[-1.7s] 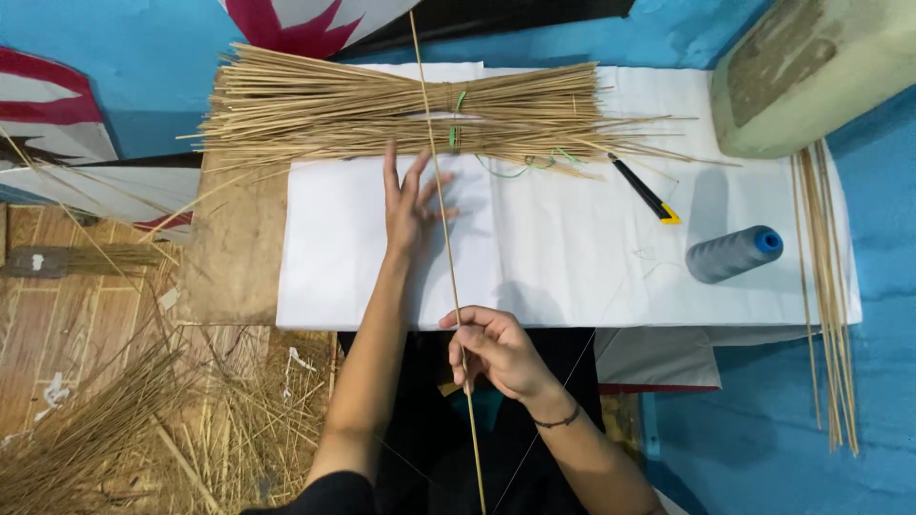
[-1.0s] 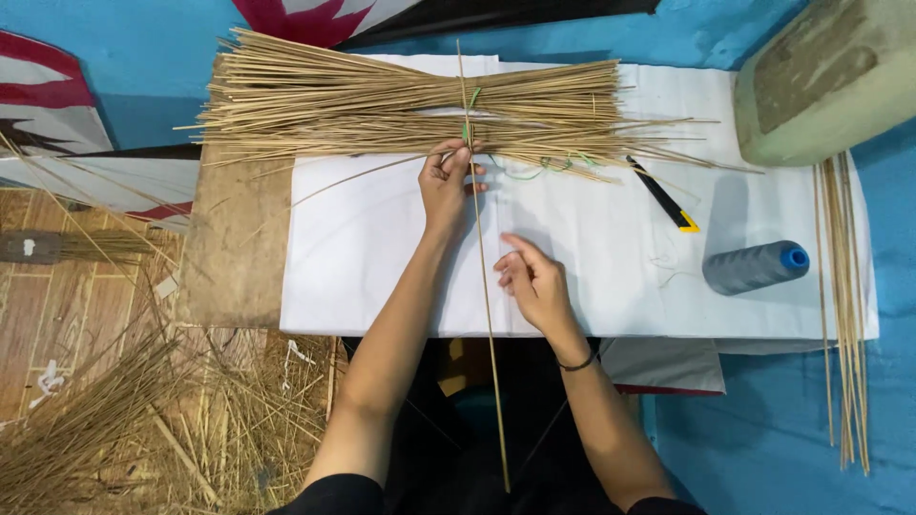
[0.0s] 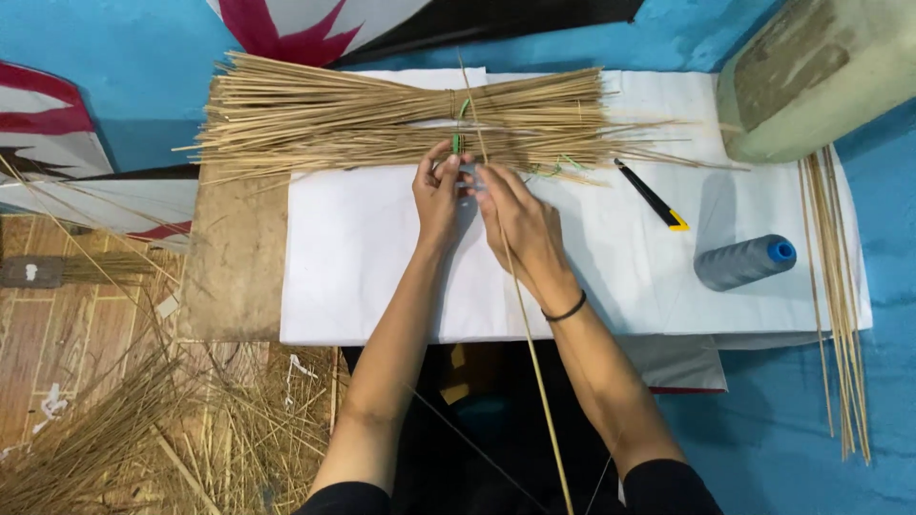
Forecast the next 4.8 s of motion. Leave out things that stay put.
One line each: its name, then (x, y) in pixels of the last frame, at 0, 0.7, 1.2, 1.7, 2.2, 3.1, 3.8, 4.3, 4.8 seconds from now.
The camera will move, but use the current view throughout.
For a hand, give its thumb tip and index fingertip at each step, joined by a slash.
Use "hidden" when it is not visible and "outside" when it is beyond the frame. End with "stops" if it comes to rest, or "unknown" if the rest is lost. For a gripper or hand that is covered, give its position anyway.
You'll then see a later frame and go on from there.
bamboo kite frame with thread: (505, 246) (480, 252) (468, 236) (464, 239) (463, 236) (487, 246) (498, 245) (483, 237) (481, 240)
left hand: (455, 157)/(449, 144) (465, 161)/(457, 145) (464, 162)/(459, 144) (463, 163)/(462, 147) (457, 165)/(456, 147) (457, 160)/(458, 144) (452, 156)/(460, 144) (473, 167)/(479, 157) (473, 169)/(479, 163)
right hand: (478, 195)/(474, 170) (459, 212)/(463, 175) (452, 221)/(462, 182) (457, 225)/(463, 185) (457, 232)/(477, 183) (478, 225)/(479, 187) (477, 206)/(475, 171) (470, 237)/(461, 206) (469, 240)/(462, 210)

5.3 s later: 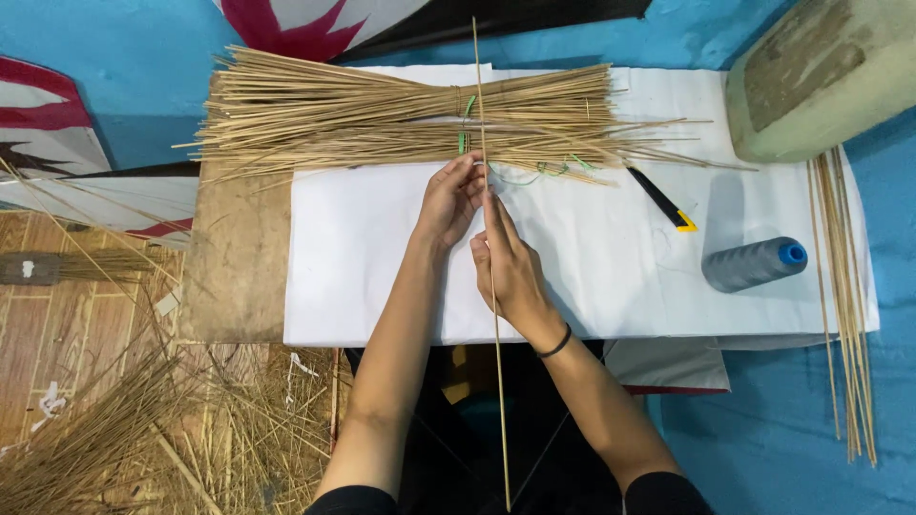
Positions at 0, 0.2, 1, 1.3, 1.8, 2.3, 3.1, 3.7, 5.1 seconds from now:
bamboo kite frame with thread: (491, 250) (498, 240) (489, 265) (490, 267) (492, 264) (488, 238) (493, 226) (495, 227) (503, 230)
left hand: (471, 160)/(483, 154) (469, 159)/(478, 152) (464, 157)/(471, 152) (463, 156)/(471, 150) (460, 154)/(472, 150) (452, 149)/(471, 149) (455, 159)/(469, 156) (475, 235)/(460, 200) (408, 298)/(398, 291)
right hand: (478, 238)/(486, 189) (481, 207)/(491, 155) (468, 240)/(473, 195) (470, 237)/(475, 193) (473, 233)/(477, 186) (474, 220)/(482, 171) (483, 217)/(491, 174) (482, 216)/(493, 177) (493, 226)/(488, 198)

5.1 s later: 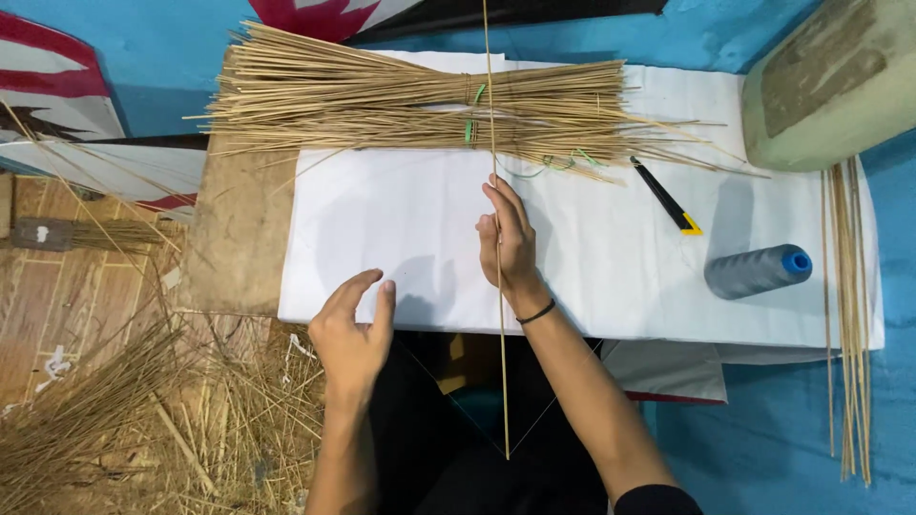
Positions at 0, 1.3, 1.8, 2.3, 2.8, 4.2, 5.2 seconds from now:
bamboo kite frame with thread: (497, 222) (332, 214) (348, 198) (380, 194) (344, 188) (272, 165) (302, 130)
left hand: (393, 282)/(385, 275) (326, 200)/(341, 195) (357, 195)/(372, 198) (380, 205)/(392, 205) (338, 201)/(345, 189) (259, 177)/(274, 164) (310, 125)/(316, 135)
right hand: (486, 216)/(483, 188) (640, 297)/(730, 288) outside/(914, 265) unknown

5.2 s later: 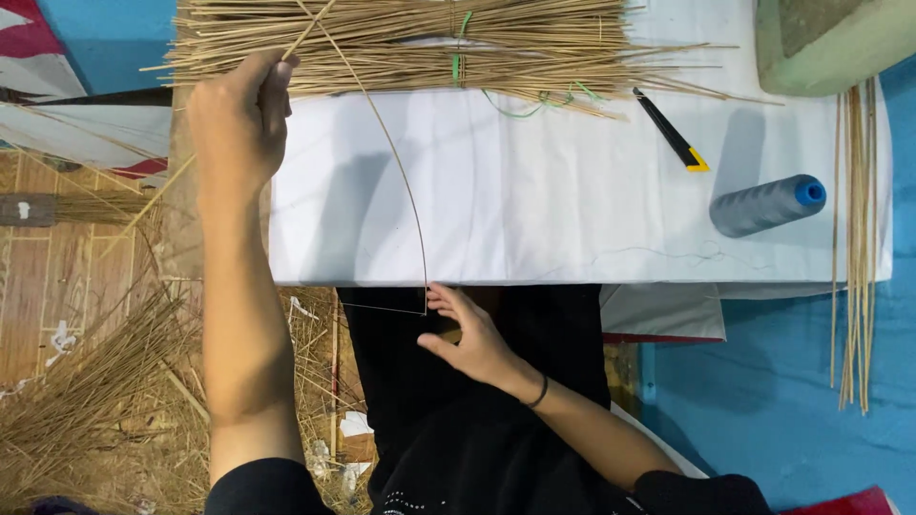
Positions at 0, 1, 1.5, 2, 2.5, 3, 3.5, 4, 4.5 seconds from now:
bamboo kite frame with thread: (275, 69) (330, 136) (372, 198) (377, 220) (380, 230) (392, 262) (382, 268) (371, 250) (369, 251)
left hand: (282, 62)/(291, 74) (338, 139)/(345, 132) (371, 203)/(380, 197) (383, 223)/(391, 215) (389, 232)/(397, 223) (548, 255)/(527, 248) (559, 275)/(530, 266) (547, 267)/(523, 266) (545, 274)/(522, 257)
right hand: (422, 338)/(431, 285) (550, 237)/(539, 238) (584, 178)/(574, 175) (575, 182)/(567, 174) (575, 195)/(565, 190) (558, 226)/(544, 221) (571, 243)/(553, 239) (563, 249)/(549, 245) (557, 246)/(548, 240)

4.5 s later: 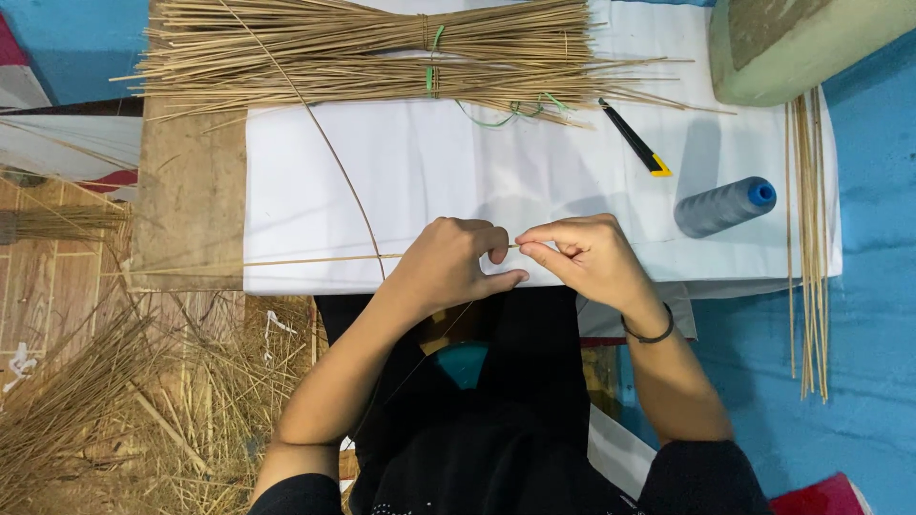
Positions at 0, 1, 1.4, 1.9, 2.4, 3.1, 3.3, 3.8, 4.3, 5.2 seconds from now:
bamboo kite frame with thread: (343, 257) (347, 252) (347, 251) (348, 249) (348, 245) stops
left hand: (517, 276)/(494, 261) (526, 262)/(492, 262) (523, 256)/(496, 265) (518, 252)/(495, 265) (517, 253)/(495, 267) (517, 253)/(495, 267) (517, 252)/(495, 267) (521, 258)/(504, 266) (526, 259)/(499, 264) (528, 251)/(503, 264)
right hand: (527, 249)/(518, 244) (544, 238)/(536, 231) (540, 233)/(534, 230) (538, 234)/(533, 231) (541, 237)/(536, 236) (540, 237)/(535, 235) (540, 236)/(535, 234) (536, 235)/(532, 232) (545, 238)/(540, 237) (545, 235)/(540, 233)

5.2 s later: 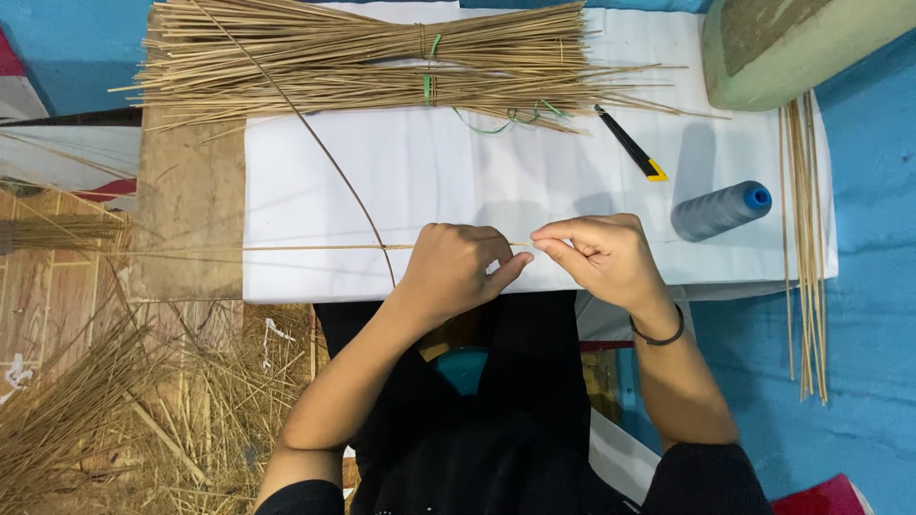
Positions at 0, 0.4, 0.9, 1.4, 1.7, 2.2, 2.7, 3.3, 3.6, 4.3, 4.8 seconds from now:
bamboo kite frame with thread: (346, 248) (350, 247) (349, 247) (351, 249) (351, 250) (353, 251) (361, 249) (371, 246) (390, 239) (382, 242) (381, 244)
left hand: (526, 257)/(501, 270) (527, 258)/(504, 271) (527, 258)/(504, 271) (526, 258)/(503, 272) (526, 257)/(502, 274) (524, 268)/(508, 276) (534, 276)/(511, 280) (530, 251)/(543, 232) (555, 244)/(562, 234) outside (88, 233)/(113, 232)
right hand: (542, 241)/(538, 238) (544, 242)/(539, 239) (545, 242)/(540, 239) (544, 243)/(539, 240) (545, 242)/(539, 241) (546, 246)/(541, 244) (549, 249)/(547, 246) (570, 225)/(574, 194) (592, 232)/(580, 223) (563, 225)/(557, 232) (566, 229)/(557, 235)

